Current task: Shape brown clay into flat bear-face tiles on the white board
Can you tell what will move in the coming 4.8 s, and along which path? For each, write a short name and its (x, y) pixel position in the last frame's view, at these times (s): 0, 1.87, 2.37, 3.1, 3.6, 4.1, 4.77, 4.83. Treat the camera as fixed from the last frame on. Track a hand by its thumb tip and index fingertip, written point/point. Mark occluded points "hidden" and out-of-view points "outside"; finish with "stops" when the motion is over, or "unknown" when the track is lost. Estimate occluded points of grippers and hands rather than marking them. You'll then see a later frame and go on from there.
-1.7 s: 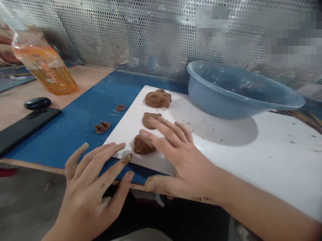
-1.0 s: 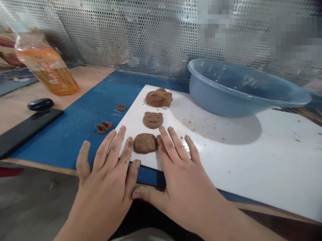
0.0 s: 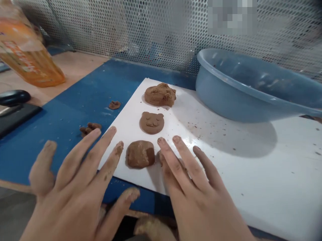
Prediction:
right hand: (155, 198)/(154, 156) (153, 195)/(150, 148) (137, 171)/(148, 115) (128, 167)/(134, 114) (136, 177)/(144, 128) (145, 167)/(150, 141) (145, 163)/(146, 144) (144, 164)/(146, 141)

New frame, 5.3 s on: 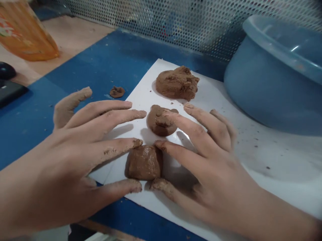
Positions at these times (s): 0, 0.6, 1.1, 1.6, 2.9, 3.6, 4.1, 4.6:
left hand: (136, 176)/(140, 147) (111, 192)/(121, 146) (119, 219)/(130, 176) (96, 206)/(119, 169) (130, 176)/(142, 146) (122, 193)/(136, 170) (119, 191)/(139, 170) unknown
right hand: (155, 175)/(158, 148) (165, 187)/(169, 157) (155, 204)/(158, 157) (167, 206)/(165, 163) (154, 183)/(151, 148) (156, 200)/(153, 159) (160, 206)/(152, 165) (155, 213)/(145, 160)

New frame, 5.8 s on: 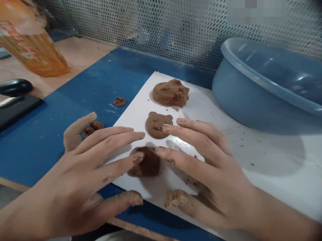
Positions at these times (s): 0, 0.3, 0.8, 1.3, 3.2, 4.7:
left hand: (130, 183)/(142, 157) (125, 193)/(140, 166) (122, 184)/(135, 163) (120, 173)/(130, 164) unknown
right hand: (166, 191)/(157, 154) (165, 200)/(153, 160) (167, 192)/(157, 157) (168, 185)/(160, 160) (164, 173)/(165, 160) (162, 187)/(164, 154)

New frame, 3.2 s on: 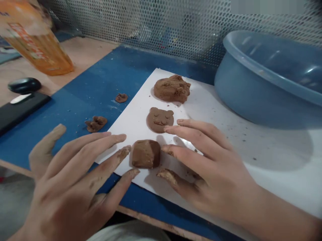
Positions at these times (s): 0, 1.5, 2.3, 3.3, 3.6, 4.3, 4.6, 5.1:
right hand: (164, 165)/(165, 152) (162, 177)/(164, 148) (151, 160)/(150, 144) (156, 162)/(154, 144) (155, 163)/(153, 144) (159, 178)/(157, 157) (160, 183)/(157, 162) (157, 195)/(152, 172)

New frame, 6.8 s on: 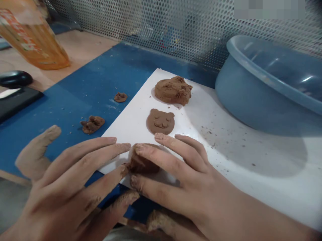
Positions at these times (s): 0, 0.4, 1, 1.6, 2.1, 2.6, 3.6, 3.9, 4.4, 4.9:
left hand: (122, 183)/(128, 170) (116, 186)/(124, 173) (123, 192)/(130, 175) (131, 182)/(143, 165) (142, 185)/(157, 162) (139, 186)/(158, 169) (139, 181)/(159, 164) (138, 185)/(158, 162) (149, 169)/(148, 134) (131, 193)/(130, 141)
right hand: (153, 212)/(133, 178) (152, 216)/(132, 180) (165, 213)/(155, 195) (165, 184)/(162, 162) (161, 162)/(166, 132) (159, 166)/(163, 132) (160, 175)/(171, 152) (161, 195)/(162, 158) (160, 210)/(166, 157) (162, 206)/(165, 155)

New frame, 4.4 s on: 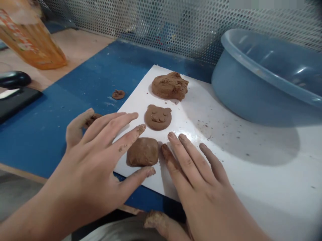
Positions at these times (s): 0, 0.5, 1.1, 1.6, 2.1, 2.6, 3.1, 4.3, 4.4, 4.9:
left hand: (146, 161)/(144, 129) (130, 184)/(127, 135) (129, 171)/(130, 137) (135, 165)/(139, 136) (120, 176)/(131, 158) (122, 173)/(131, 147) (117, 181)/(131, 163) (156, 16)/(148, 42) (157, 41)/(152, 50) (155, 71)/(150, 77)
right hand: (158, 199)/(162, 150) (160, 195)/(161, 148) (156, 186)/(162, 144) (153, 160)/(156, 139) (163, 176)/(160, 153) (162, 177)/(158, 157) (163, 174)/(155, 154) (182, 88)/(184, 76) (177, 91)/(180, 81) (176, 89)/(176, 94)

